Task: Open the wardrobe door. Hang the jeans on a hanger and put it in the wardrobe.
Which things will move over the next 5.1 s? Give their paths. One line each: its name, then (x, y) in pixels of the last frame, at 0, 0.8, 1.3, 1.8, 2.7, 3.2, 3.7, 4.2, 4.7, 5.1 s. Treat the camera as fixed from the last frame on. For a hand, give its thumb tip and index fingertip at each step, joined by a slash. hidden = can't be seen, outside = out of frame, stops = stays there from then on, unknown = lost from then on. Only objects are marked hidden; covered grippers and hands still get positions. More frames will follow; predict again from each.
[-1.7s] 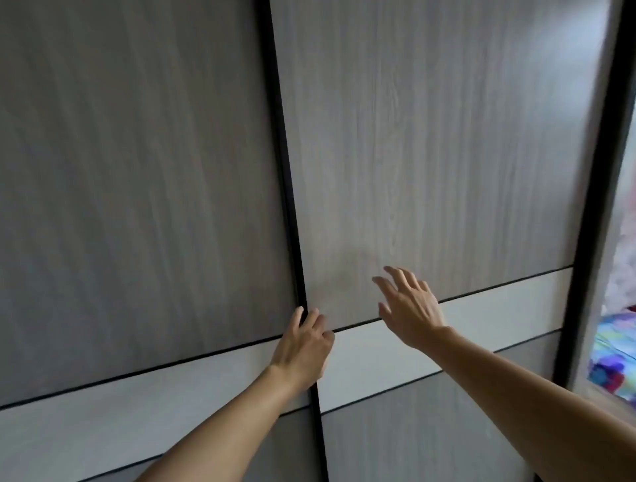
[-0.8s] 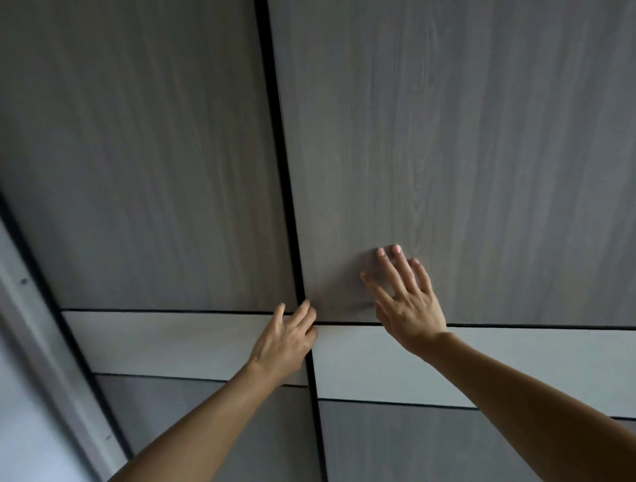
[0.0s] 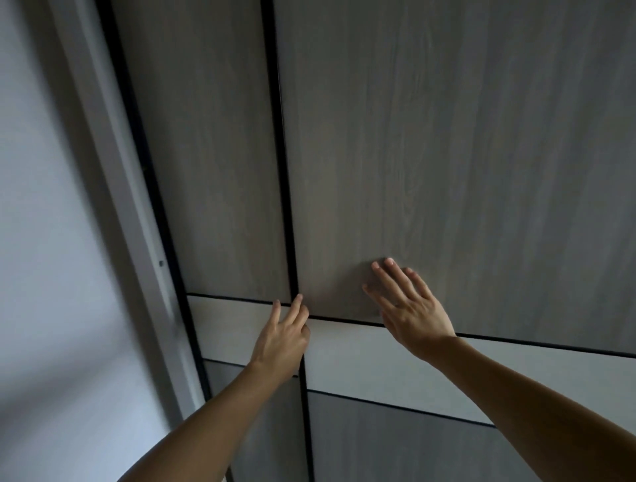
grey wood-grain sliding wardrobe door: (462, 244) (330, 238) (316, 250) (352, 261) hidden hidden hidden hidden hidden hidden
left hand: (288, 349)/(292, 328) (184, 339)/(182, 320) (158, 332)/(156, 326) (343, 386)/(343, 381) unknown
right hand: (385, 306)/(370, 279) (269, 303)/(254, 278) (257, 314)/(244, 283) (471, 428)/(475, 415) unknown

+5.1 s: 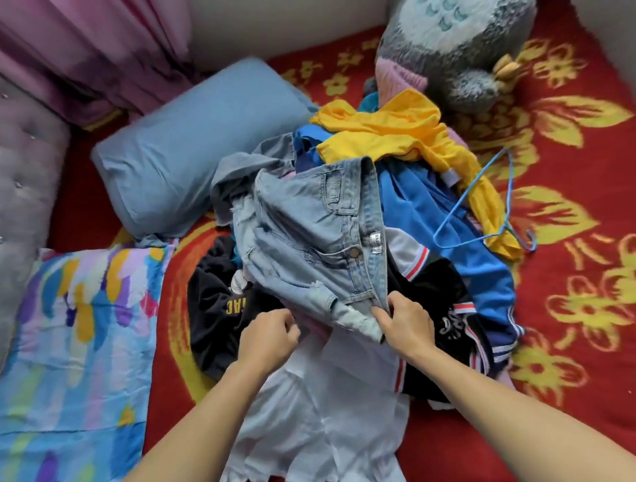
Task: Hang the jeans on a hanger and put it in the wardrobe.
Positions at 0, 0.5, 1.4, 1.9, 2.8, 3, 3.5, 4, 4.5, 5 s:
ripped light blue jeans: (310, 244) (362, 305) (321, 337) hidden (399, 400) (388, 378) (377, 348) (377, 348) (375, 344) (382, 350)
blue hanger: (487, 209) (487, 209) (487, 209) (487, 209) (487, 209) (487, 209) (487, 209) (497, 208) (526, 149) (367, 225)
left hand: (292, 324)/(293, 326) (421, 261)/(412, 220) (188, 465)/(158, 460) unknown
right hand: (375, 306)/(394, 315) (432, 409)/(431, 401) (522, 375)/(496, 361) unknown

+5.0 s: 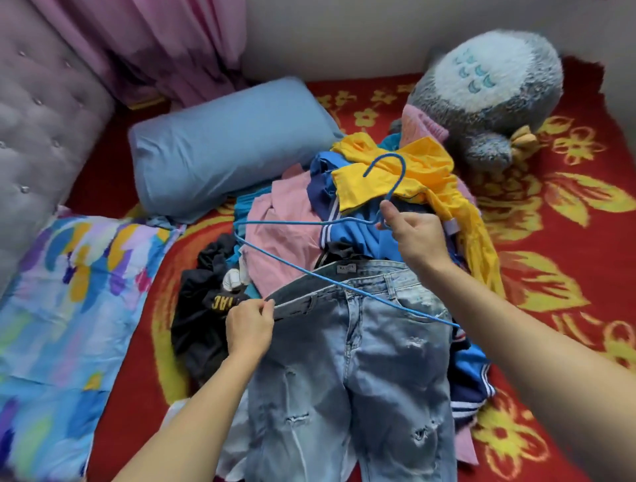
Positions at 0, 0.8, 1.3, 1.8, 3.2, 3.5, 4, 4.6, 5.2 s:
ripped light blue jeans: (350, 378) (348, 386) (348, 389) (350, 400) (351, 426) (355, 411) (353, 408) (354, 405) (351, 423)
blue hanger: (358, 253) (271, 178) (333, 262) (344, 298) (361, 340) (335, 341) (344, 316) (339, 309) (334, 318)
left hand: (269, 301)/(268, 317) (253, 331)/(259, 316) (244, 313)/(246, 299) (264, 318)/(270, 298) (231, 338)/(241, 331) (268, 315)/(273, 304) (300, 331)/(296, 313) (285, 319)/(280, 342) (276, 322)/(262, 355)
right hand: (384, 199)/(379, 229) (315, 154)/(316, 185) (351, 224)/(373, 239) (367, 279)/(362, 277) (373, 328)/(367, 332) (343, 342)/(335, 348) (344, 316)/(338, 316) (458, 295)/(453, 307) (378, 332)/(385, 320)

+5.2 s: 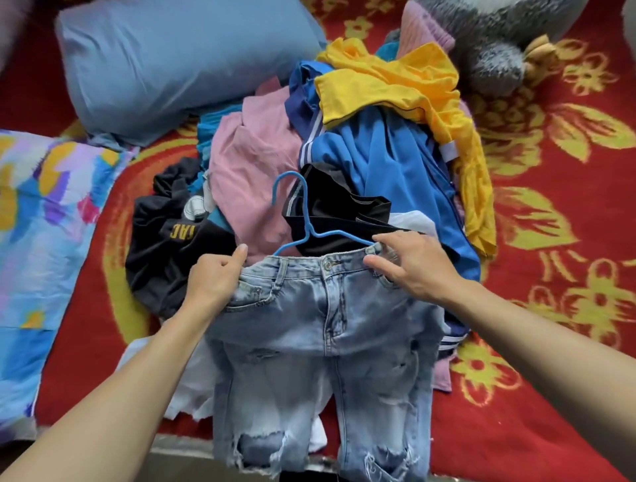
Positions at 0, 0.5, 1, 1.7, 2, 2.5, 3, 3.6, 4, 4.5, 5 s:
ripped light blue jeans: (328, 358) (312, 343) outside hidden hidden hidden hidden hidden hidden hidden hidden
blue hanger: (313, 244) (268, 208) hidden hidden hidden hidden hidden hidden hidden hidden hidden
left hand: (244, 246)/(227, 282) (156, 204)/(156, 251) unknown
right hand: (364, 256)/(372, 245) (324, 202)/(345, 220) unknown

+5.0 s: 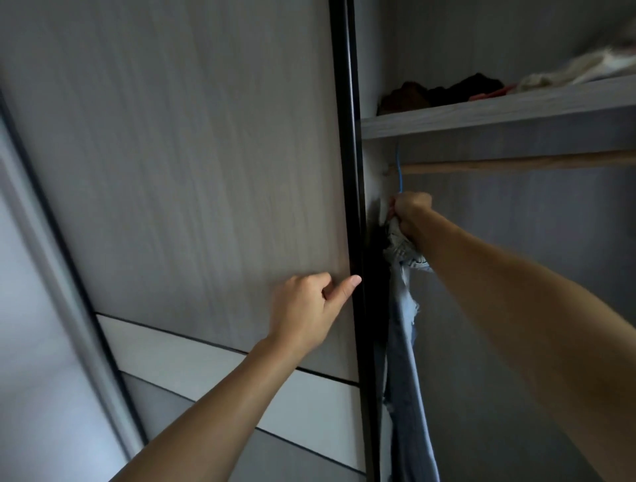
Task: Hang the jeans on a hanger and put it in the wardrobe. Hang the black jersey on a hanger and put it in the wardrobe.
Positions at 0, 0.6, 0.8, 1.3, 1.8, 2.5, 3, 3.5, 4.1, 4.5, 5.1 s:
ripped light blue jeans: (405, 353) (412, 412) (412, 412) (412, 412) (412, 412) (412, 412) (412, 412) (412, 412) (412, 412) hidden hidden
blue hanger: (400, 191) (394, 217) (394, 217) hidden hidden hidden hidden hidden hidden hidden hidden
left hand: (357, 279)/(315, 305) (391, 301)/(365, 314) (455, 348)/(430, 351) outside outside outside outside outside outside unknown
right hand: (397, 204)/(394, 202) (424, 245)/(427, 252) (508, 298)/(510, 301) outside unknown

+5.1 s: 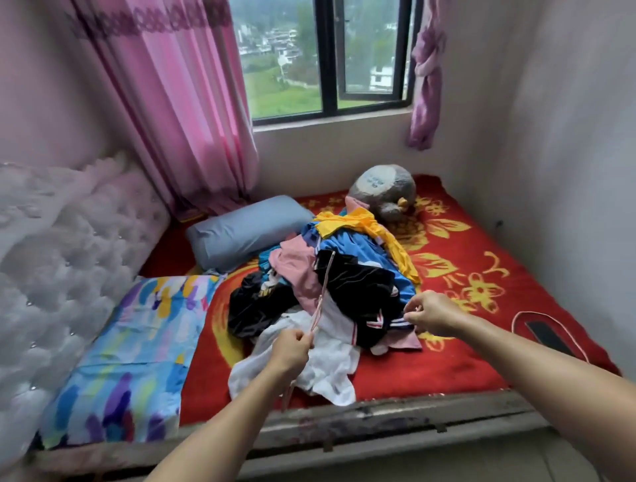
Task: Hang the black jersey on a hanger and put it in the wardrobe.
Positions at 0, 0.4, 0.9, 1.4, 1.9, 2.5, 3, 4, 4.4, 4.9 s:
pink hanger: (310, 333) (410, 285) (445, 274) (441, 286) stops
black jersey with white sleeves and red trim: (360, 293) (360, 293) (360, 293) (360, 293) (347, 298) (341, 301) (342, 298) (375, 297) (366, 305) (358, 338)
left hand: (309, 335)/(310, 352) (411, 273)/(410, 285) (436, 270)/(443, 274) (384, 283)/(385, 270) (313, 311)/(318, 308) (342, 316)/(337, 306) (377, 296)/(371, 294) (356, 276)/(360, 278) (348, 314)/(339, 331) (270, 325)/(280, 315)
right hand: (406, 319)/(404, 321) (475, 284)/(475, 287) (475, 285)/(475, 285) (424, 303)/(422, 303) (387, 292)/(386, 293) (386, 288)/(384, 290) (379, 330)/(383, 331) (437, 288)/(434, 287) (407, 280)/(408, 289) (406, 268)/(407, 283)

